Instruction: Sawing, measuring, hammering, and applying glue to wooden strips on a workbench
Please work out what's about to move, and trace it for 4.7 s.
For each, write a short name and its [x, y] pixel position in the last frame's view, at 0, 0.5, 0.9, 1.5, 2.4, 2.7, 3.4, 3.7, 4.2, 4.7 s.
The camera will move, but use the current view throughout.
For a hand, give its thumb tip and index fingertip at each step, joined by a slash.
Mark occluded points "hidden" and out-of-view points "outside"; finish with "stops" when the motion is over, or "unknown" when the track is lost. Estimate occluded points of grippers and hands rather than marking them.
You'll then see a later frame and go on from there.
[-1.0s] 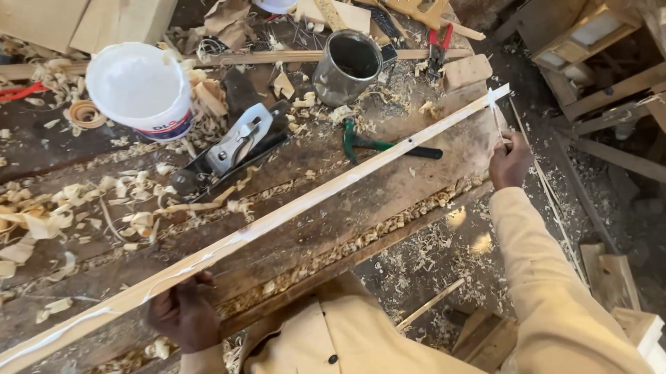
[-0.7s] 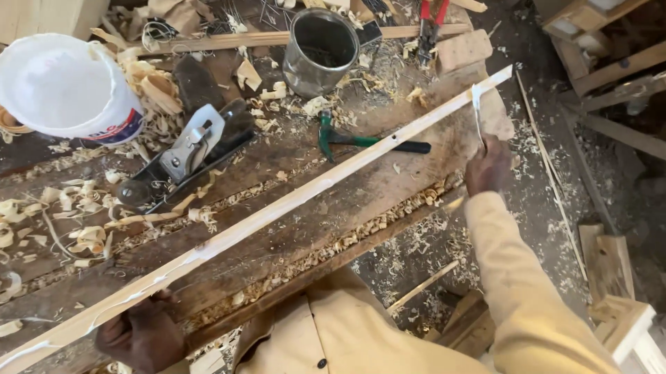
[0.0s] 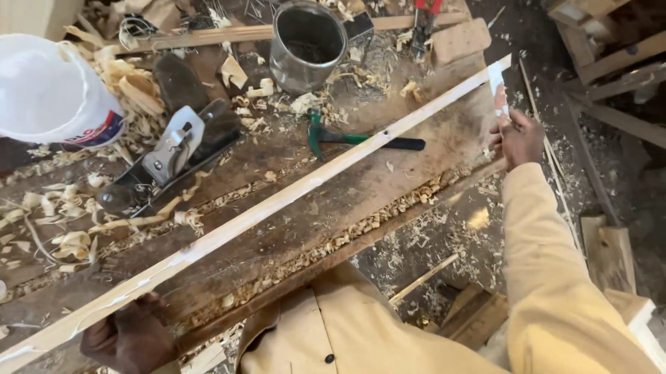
long thin wooden strip: [265, 209] [231, 236] [224, 248] [227, 266] [188, 292] [187, 285] [216, 271] [174, 313] [179, 303] [192, 293]
flat glue spreader blade: [499, 99] [433, 154] [353, 212] [186, 353] outside outside outside outside outside [266, 322]
left hand: [130, 294]/[136, 293] [126, 299]/[142, 310] [152, 303]/[147, 304] [140, 323]/[155, 325] [153, 318]/[163, 329] [148, 314]/[158, 324] [165, 301]/[165, 310] [132, 337]/[134, 351] stops
right hand: [503, 128]/[501, 113] [441, 182]/[441, 166] [373, 246]/[367, 225] outside/[214, 367] outside outside outside outside/[206, 372] outside [277, 353]/[273, 347]

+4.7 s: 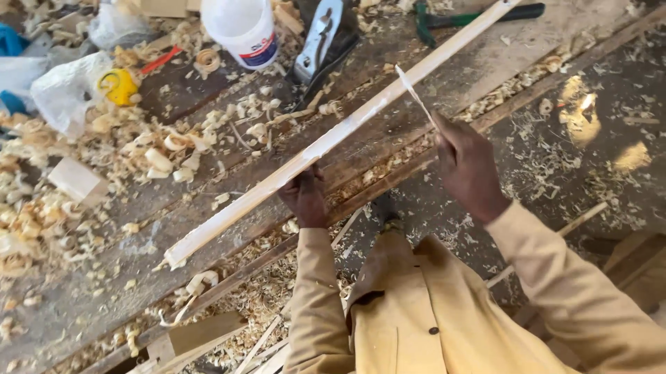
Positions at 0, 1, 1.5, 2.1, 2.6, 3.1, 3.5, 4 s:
long thin wooden strip: [349, 126] [364, 115] [358, 116] [333, 138] [332, 148] [311, 155] [339, 139] [439, 122]
flat glue spreader blade: [420, 104] [460, 57] [481, 36] [386, 77] [308, 148] [227, 2] outside hidden
left hand: [311, 166]/[316, 175] [308, 164]/[315, 169] [307, 164]/[316, 168] [298, 168]/[305, 156] [306, 170]/[310, 158] [294, 181]/[296, 160] [319, 170]/[315, 171] [387, 180]/[397, 183]
right hand: [431, 146]/[425, 149] [484, 101]/[474, 93] [497, 78]/[486, 74] [420, 77]/[416, 75] [335, 138]/[345, 144] outside [507, 85]/[482, 88] [493, 37]/[514, 32]

